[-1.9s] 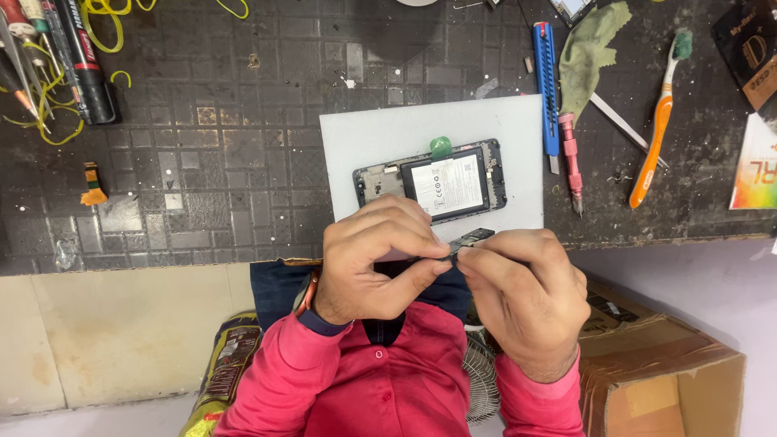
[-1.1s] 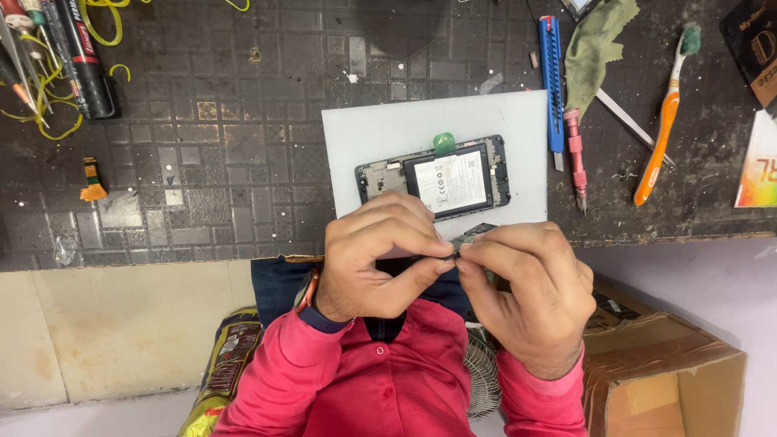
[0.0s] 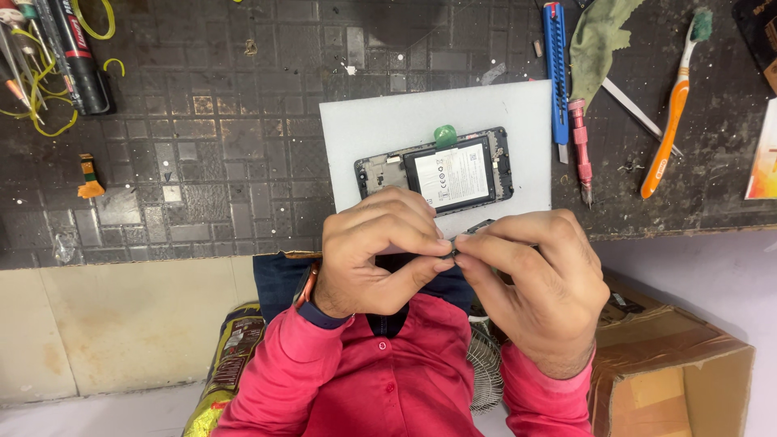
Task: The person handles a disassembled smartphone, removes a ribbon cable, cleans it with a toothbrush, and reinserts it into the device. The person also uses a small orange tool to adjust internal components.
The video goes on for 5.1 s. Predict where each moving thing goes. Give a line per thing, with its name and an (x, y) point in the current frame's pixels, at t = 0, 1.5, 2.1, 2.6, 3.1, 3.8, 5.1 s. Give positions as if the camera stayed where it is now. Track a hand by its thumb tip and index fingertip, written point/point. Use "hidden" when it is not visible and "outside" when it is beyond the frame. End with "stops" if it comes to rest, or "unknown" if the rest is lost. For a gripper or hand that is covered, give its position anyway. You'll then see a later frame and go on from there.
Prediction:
small black circuit board with ribbon cable: (467, 232) (464, 240) (459, 239) (453, 240) (455, 243) (436, 243) (464, 246)
left hand: (451, 258)/(437, 245) (442, 252)/(436, 237) (441, 247)/(433, 231) (438, 243)/(429, 227) (435, 244)/(429, 228) (436, 244)/(428, 228) (438, 244)/(436, 229)
right hand: (457, 249)/(470, 238) (447, 243)/(468, 245) (454, 237)/(481, 224) (444, 241)/(471, 225) (443, 246)/(464, 226) (436, 245)/(454, 235) (447, 246)/(474, 228)

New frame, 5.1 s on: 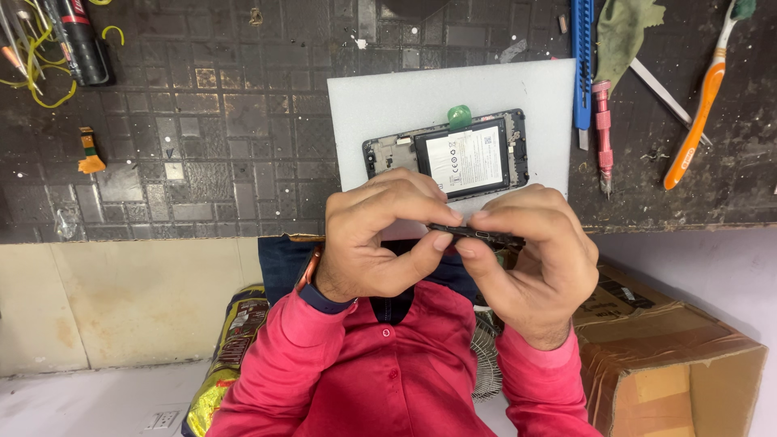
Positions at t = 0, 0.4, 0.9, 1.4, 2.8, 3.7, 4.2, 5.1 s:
small black circuit board with ribbon cable: (476, 234) (477, 230) (478, 228) (459, 229) (469, 246) (443, 239) (442, 237) (460, 244)
left hand: (448, 231)/(447, 215) (448, 232)/(448, 217) (449, 232)/(449, 213) (449, 229)/(446, 197) (453, 255)/(445, 222) (451, 250)/(446, 226) (446, 252)/(434, 218) (445, 248)/(430, 217)
right hand: (458, 233)/(487, 215) (460, 229)/(480, 212) (464, 229)/(481, 211) (462, 232)/(479, 220) (450, 231)/(458, 244) (441, 245)/(461, 235) (445, 241)/(463, 224) (451, 248)/(480, 227)

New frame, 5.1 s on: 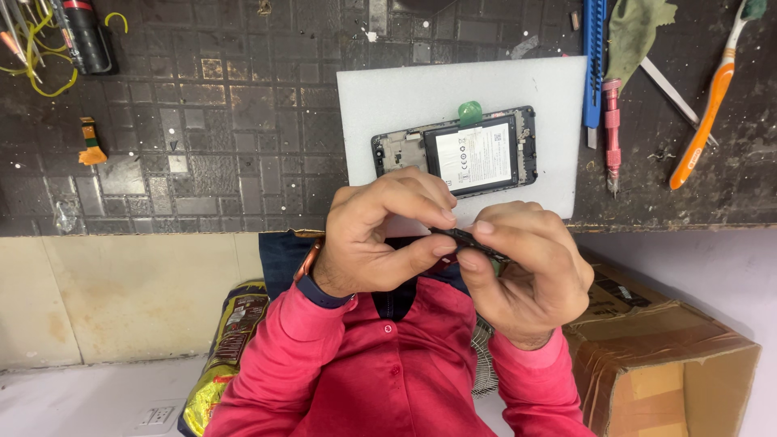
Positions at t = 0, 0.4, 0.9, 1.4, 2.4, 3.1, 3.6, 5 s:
small black circuit board with ribbon cable: (469, 243) (457, 232) (460, 239) (484, 247) (486, 241) (472, 238) (466, 236) (464, 240)
left hand: (454, 247)/(439, 215) (455, 241)/(444, 210) (459, 241)/(453, 220) (471, 266)/(456, 223) (466, 256)/(456, 219) (463, 244)/(462, 218) (461, 239)/(453, 215) (456, 245)/(451, 221)
right hand: (460, 247)/(490, 226) (455, 235)/(480, 226) (460, 234)/(479, 223) (478, 242)/(491, 232) (476, 242)/(494, 225) (478, 237)/(492, 231) (468, 235)/(493, 231) (469, 237)/(485, 225)

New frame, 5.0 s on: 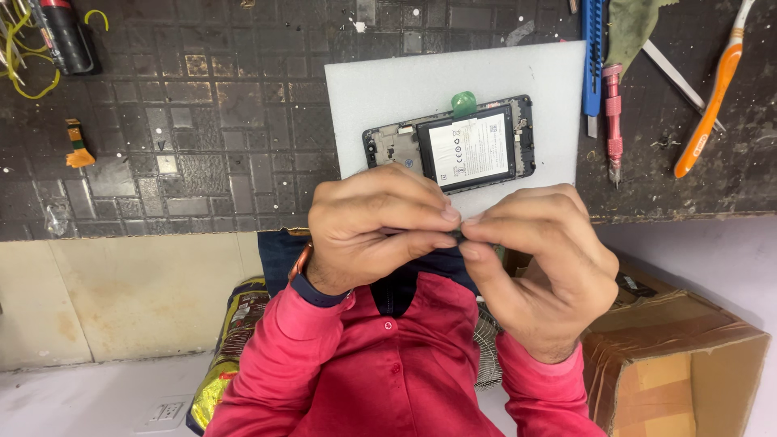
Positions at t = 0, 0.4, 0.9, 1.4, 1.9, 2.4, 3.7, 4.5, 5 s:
small black circuit board with ribbon cable: (458, 235) (464, 241) (459, 238) (460, 233) (465, 228) (465, 226) (474, 224) (562, 169) (545, 147)
left hand: (451, 240)/(444, 216) (441, 236)/(427, 195) (437, 235)/(417, 186) (440, 232)/(417, 183) (445, 234)/(420, 203) (449, 237)/(422, 216) (447, 209)/(440, 188) (438, 193)/(433, 179) (493, 201)/(501, 164)
right hand: (463, 233)/(479, 220) (496, 241)/(504, 209) (491, 222)/(489, 211) (484, 222)/(483, 215) (459, 230)/(479, 207) (465, 229)/(488, 211) (466, 234)/(492, 208) (542, 186)/(576, 155) (529, 168)/(557, 137)

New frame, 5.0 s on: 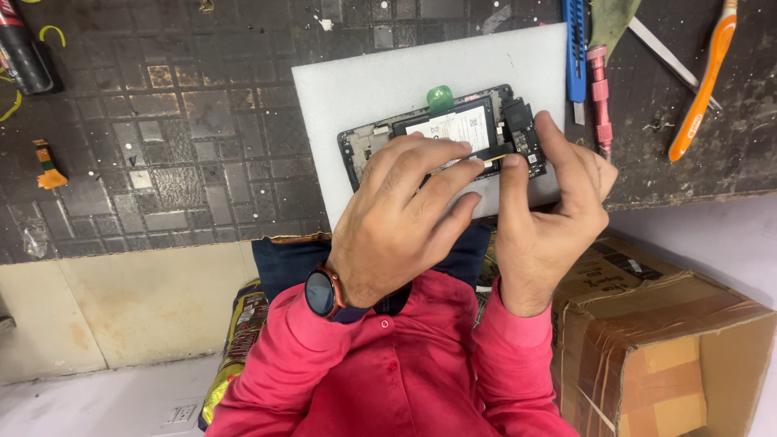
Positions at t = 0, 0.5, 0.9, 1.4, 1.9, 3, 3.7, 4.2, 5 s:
small black circuit board with ribbon cable: (522, 138) (515, 136) (512, 135) (505, 127) (510, 125) (512, 130) (512, 122) (511, 131) (522, 122)
left hand: (471, 198)/(474, 161) (469, 206)/(472, 179) (471, 208)/(470, 181) (471, 210)/(471, 174) (472, 213)/(473, 169) (510, 186)/(514, 102) (496, 167)/(514, 96) (503, 183)/(514, 73) (482, 183)/(482, 78)
right hand: (511, 160)/(536, 126) (506, 157)/(526, 123) (510, 157)/(523, 123) (502, 146)/(517, 118) (497, 142)/(522, 109) (522, 141)/(518, 113) (516, 150)/(517, 118) (525, 148)/(526, 122) (511, 148)/(515, 113)

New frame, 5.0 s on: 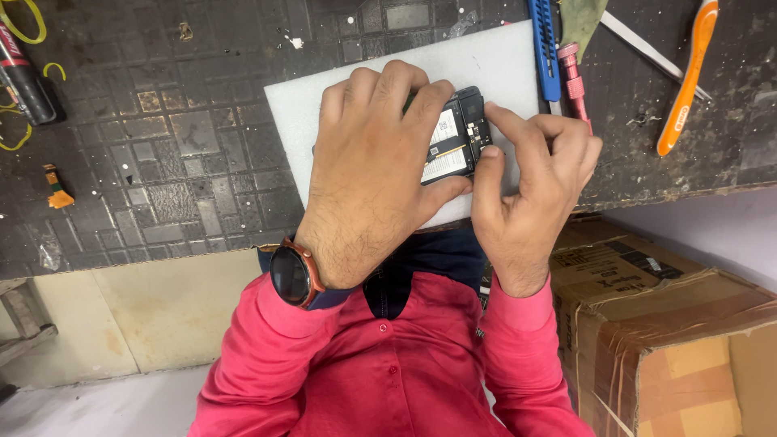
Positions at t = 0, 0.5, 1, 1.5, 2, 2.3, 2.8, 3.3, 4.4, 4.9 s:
small black circuit board with ribbon cable: (475, 129) (494, 204) (494, 204) (523, 222) (672, 288) (597, 269) (580, 348) (507, 315) (590, 168) (510, 181)
opened smartphone with battery: (406, 146) (410, 178) (420, 214) (430, 201) (492, 186) (483, 208) (494, 247) (474, 226) (474, 183) (421, 172)
left hand: (461, 189)/(447, 85) (463, 203)/(451, 117) (474, 246)/(463, 167) (490, 203)/(485, 147) (499, 210)/(492, 149) (482, 236)/(483, 205) (470, 242)/(466, 216) (462, 243)/(464, 205) (435, 260)/(389, 163) (375, 238)/(373, 136)
right hand: (490, 151)/(491, 116) (494, 177)/(498, 135) (511, 221)/(512, 186) (551, 222)/(530, 165) (549, 214)/(528, 155) (541, 199)/(542, 157) (524, 292)/(587, 233) (491, 234)/(539, 209) (601, 148)/(641, 132) (535, 179)/(555, 141)

